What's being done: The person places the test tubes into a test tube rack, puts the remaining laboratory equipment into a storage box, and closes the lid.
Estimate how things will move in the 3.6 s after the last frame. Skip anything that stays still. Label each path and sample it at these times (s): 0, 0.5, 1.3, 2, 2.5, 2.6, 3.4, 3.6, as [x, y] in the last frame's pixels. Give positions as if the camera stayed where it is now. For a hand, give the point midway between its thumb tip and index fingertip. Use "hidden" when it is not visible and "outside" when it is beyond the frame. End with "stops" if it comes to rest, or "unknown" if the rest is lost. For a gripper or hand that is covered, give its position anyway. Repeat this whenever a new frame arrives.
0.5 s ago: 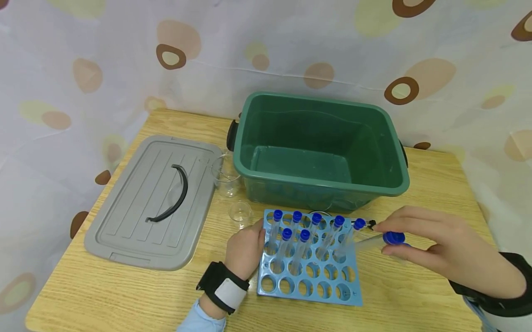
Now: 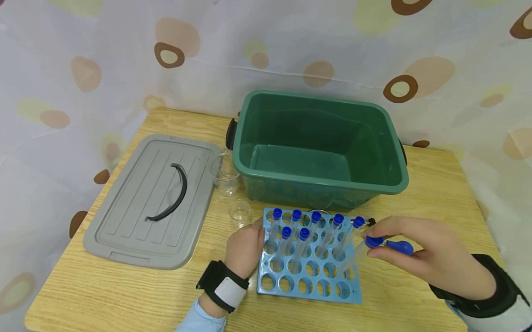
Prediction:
clear test tube with blue cap: [356, 255] [330, 256] [318, 256] [318, 254] [313, 255] stops
left hand: [272, 222] [271, 221] [271, 222] [271, 221] [242, 184] [236, 161] [253, 149] unknown
right hand: [372, 243] [343, 247] [325, 245] [326, 240] [413, 180] [416, 166] [388, 169] unknown

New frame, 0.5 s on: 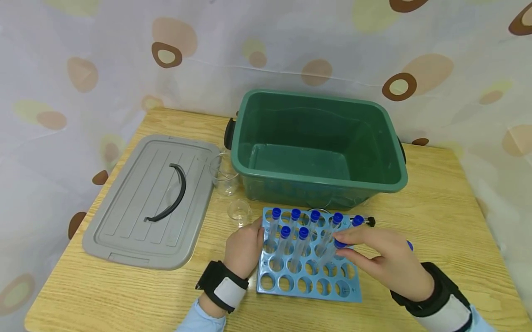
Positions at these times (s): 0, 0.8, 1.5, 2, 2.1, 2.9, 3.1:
clear test tube with blue cap: [329, 255] [317, 255] [318, 253] [313, 254] stops
left hand: [271, 221] [270, 221] [270, 221] [241, 184] [234, 161] [252, 148] unknown
right hand: [342, 247] [324, 244] [325, 239] [411, 178] [415, 164] [387, 167] unknown

